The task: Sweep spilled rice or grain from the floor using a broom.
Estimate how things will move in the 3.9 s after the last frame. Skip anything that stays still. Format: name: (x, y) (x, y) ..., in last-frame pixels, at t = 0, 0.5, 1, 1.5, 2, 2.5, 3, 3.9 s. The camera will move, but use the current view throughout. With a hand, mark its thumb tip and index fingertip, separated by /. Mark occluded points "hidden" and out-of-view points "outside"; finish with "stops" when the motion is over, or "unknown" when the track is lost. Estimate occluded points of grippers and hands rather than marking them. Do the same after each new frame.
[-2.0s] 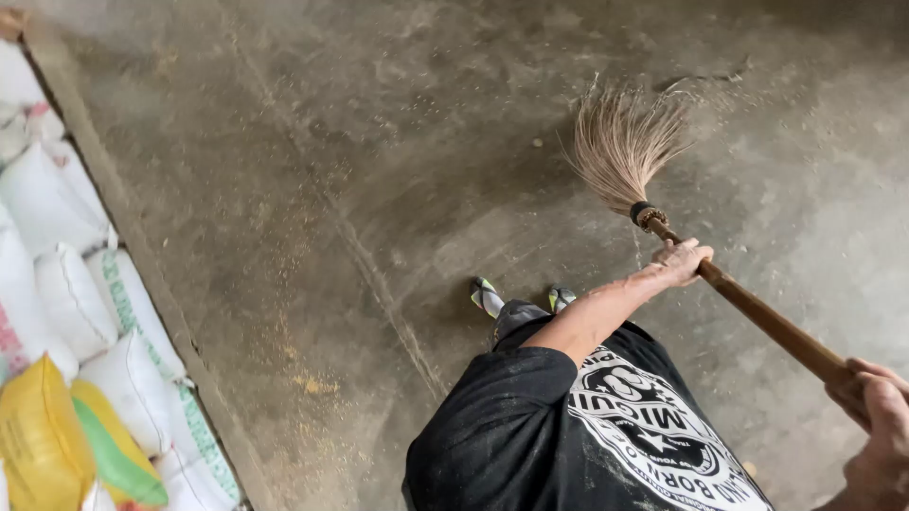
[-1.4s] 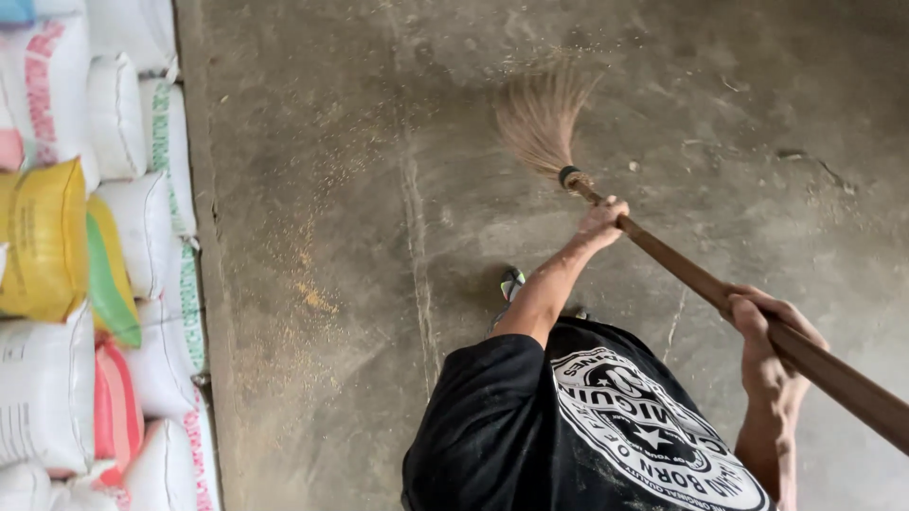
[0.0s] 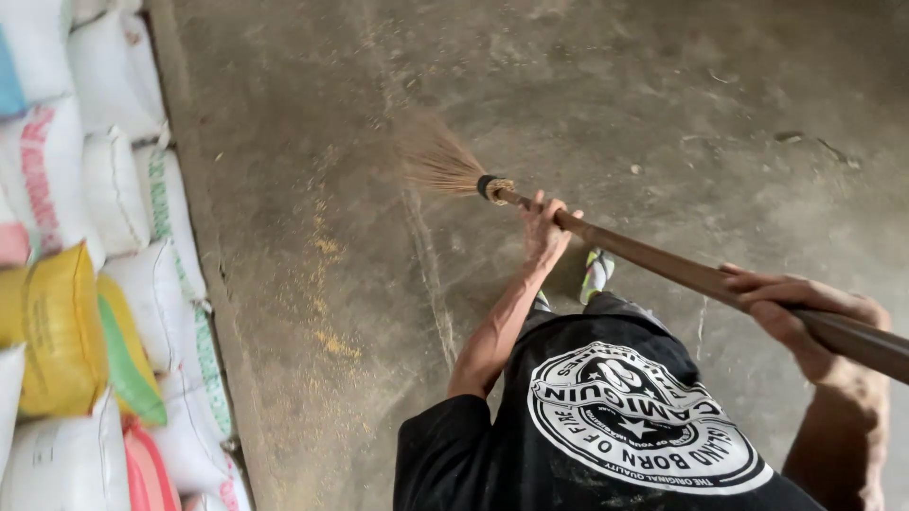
wooden-handled stick broom: (585, 231) (789, 282) (832, 281) (786, 188) (705, 139) (585, 126) (496, 132) (680, 71)
left hand: (580, 211)/(564, 212) (791, 261)/(775, 249) (797, 280)/(808, 272) (743, 203)/(750, 190) (664, 146)/(664, 136) (552, 133)/(553, 127) (475, 143)/(466, 139) (677, 87)/(680, 77)

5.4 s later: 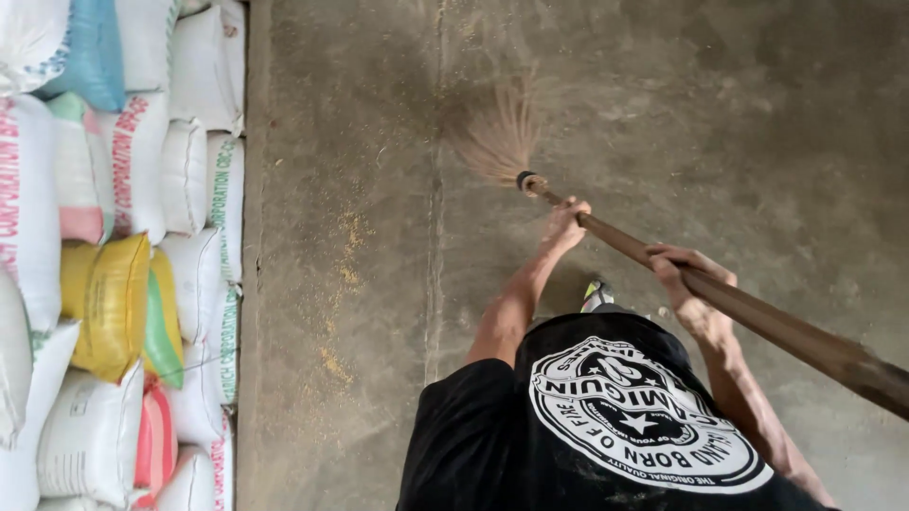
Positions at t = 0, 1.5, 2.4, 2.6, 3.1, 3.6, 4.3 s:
wooden-handled stick broom: (605, 233) (863, 335) (762, 263) (728, 211) (594, 130) (504, 135) (558, 76)
left hand: (584, 217)/(587, 212) (847, 325)/(852, 320) (746, 265)/(759, 256) (716, 221)/(728, 207) (588, 138)/(590, 131) (498, 147)/(500, 139) (567, 76)/(552, 73)
right hand: (661, 258)/(658, 249) (904, 492)/(900, 482) (815, 334)/(806, 334) (792, 265)/(788, 265) (647, 125)/(646, 125) (538, 114)/(535, 114) (627, 81)/(624, 82)

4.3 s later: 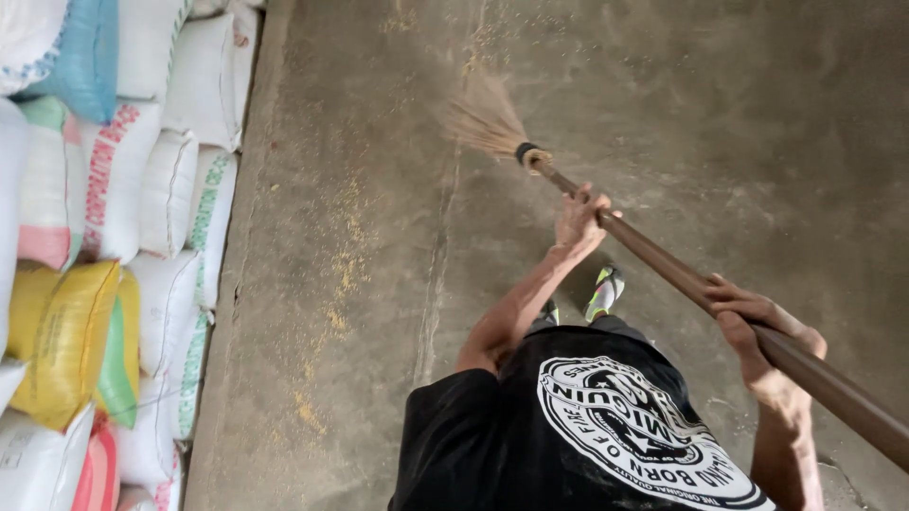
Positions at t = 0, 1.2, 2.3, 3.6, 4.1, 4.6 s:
wooden-handled stick broom: (625, 234) (848, 332) (611, 127) (619, 74) (798, 144) (868, 202)
left hand: (618, 209)/(604, 203) (803, 331)/(813, 321) (580, 135)/(581, 133) (615, 84)/(603, 79) (788, 159)/(785, 158) (832, 236)/(839, 228)
right hand: (730, 314)/(724, 309) outside (696, 95)/(688, 94) (730, 67)/(719, 70) (893, 203)/(875, 200) outside

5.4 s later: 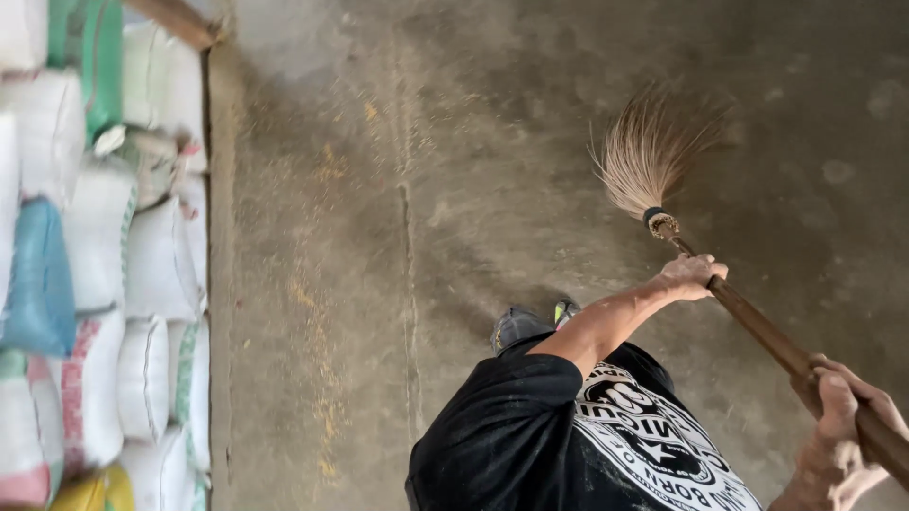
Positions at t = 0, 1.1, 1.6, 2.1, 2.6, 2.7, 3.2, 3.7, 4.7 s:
wooden-handled stick broom: (731, 301) (486, 226) (435, 237) (483, 200) (628, 289) (645, 310) (662, 304) (635, 191) (477, 149)
left hand: (720, 292)/(719, 284) (487, 226)/(486, 215) (440, 233)/(435, 223) (501, 184)/(490, 178) (653, 273)/(655, 267) (672, 295)/(674, 290) (665, 306)/(674, 297) (639, 203)/(643, 195) (473, 162)/(467, 148)
right hand: (831, 384)/(823, 379) (511, 229)/(508, 226) (452, 240)/(449, 240) (536, 251)/(534, 251) (627, 423)/(620, 412) (628, 438)/(626, 429) (668, 362)/(673, 353) (665, 220)/(666, 216) (496, 124)/(495, 125)

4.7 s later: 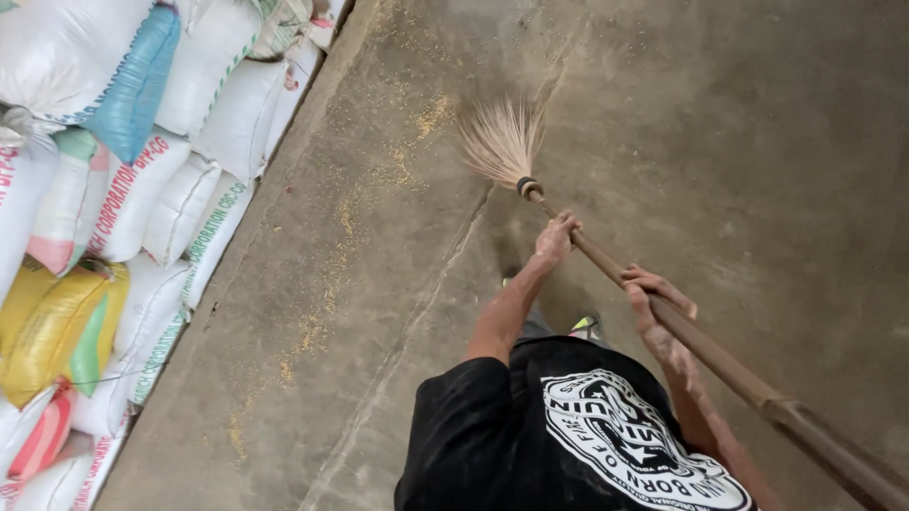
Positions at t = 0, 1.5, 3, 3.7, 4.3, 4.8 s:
wooden-handled stick broom: (594, 253) (723, 296) (587, 98) (687, 41) (852, 115) (799, 101)
left hand: (578, 237)/(581, 223) (729, 298)/(737, 295) (569, 119)/(573, 104) (661, 61)/(656, 44) (829, 130)/(838, 122) (785, 134)/(784, 137)
right hand: (634, 283)/(631, 281) (718, 395)/(716, 391) (638, 71)/(632, 70) (816, 40)/(807, 41) outside (895, 53)/(887, 62)

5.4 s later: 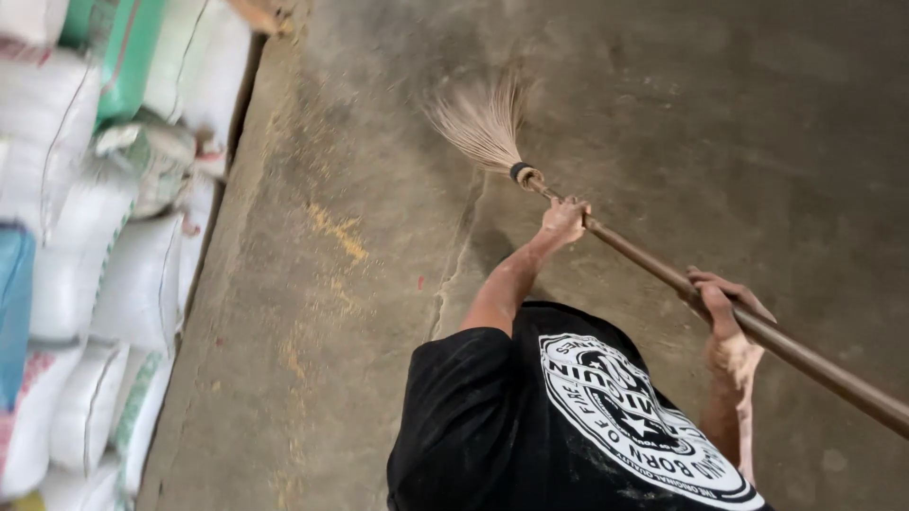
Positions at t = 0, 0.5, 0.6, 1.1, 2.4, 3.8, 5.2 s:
wooden-handled stick broom: (609, 237) (513, 218) (500, 218) (489, 193) (766, 200) (491, 67) (707, 66)
left hand: (587, 221)/(591, 212) (495, 212)/(495, 202) (483, 214)/(483, 202) (487, 190)/(479, 180) (735, 214)/(742, 204) (471, 95)/(468, 86) (689, 59)/(697, 41)
right hand: (716, 289)/(707, 280) (584, 231)/(578, 228) (569, 227)/(563, 225) (605, 222)/(598, 221) (860, 215)/(847, 219) (533, 10)/(529, 15) (797, 138)/(792, 135)

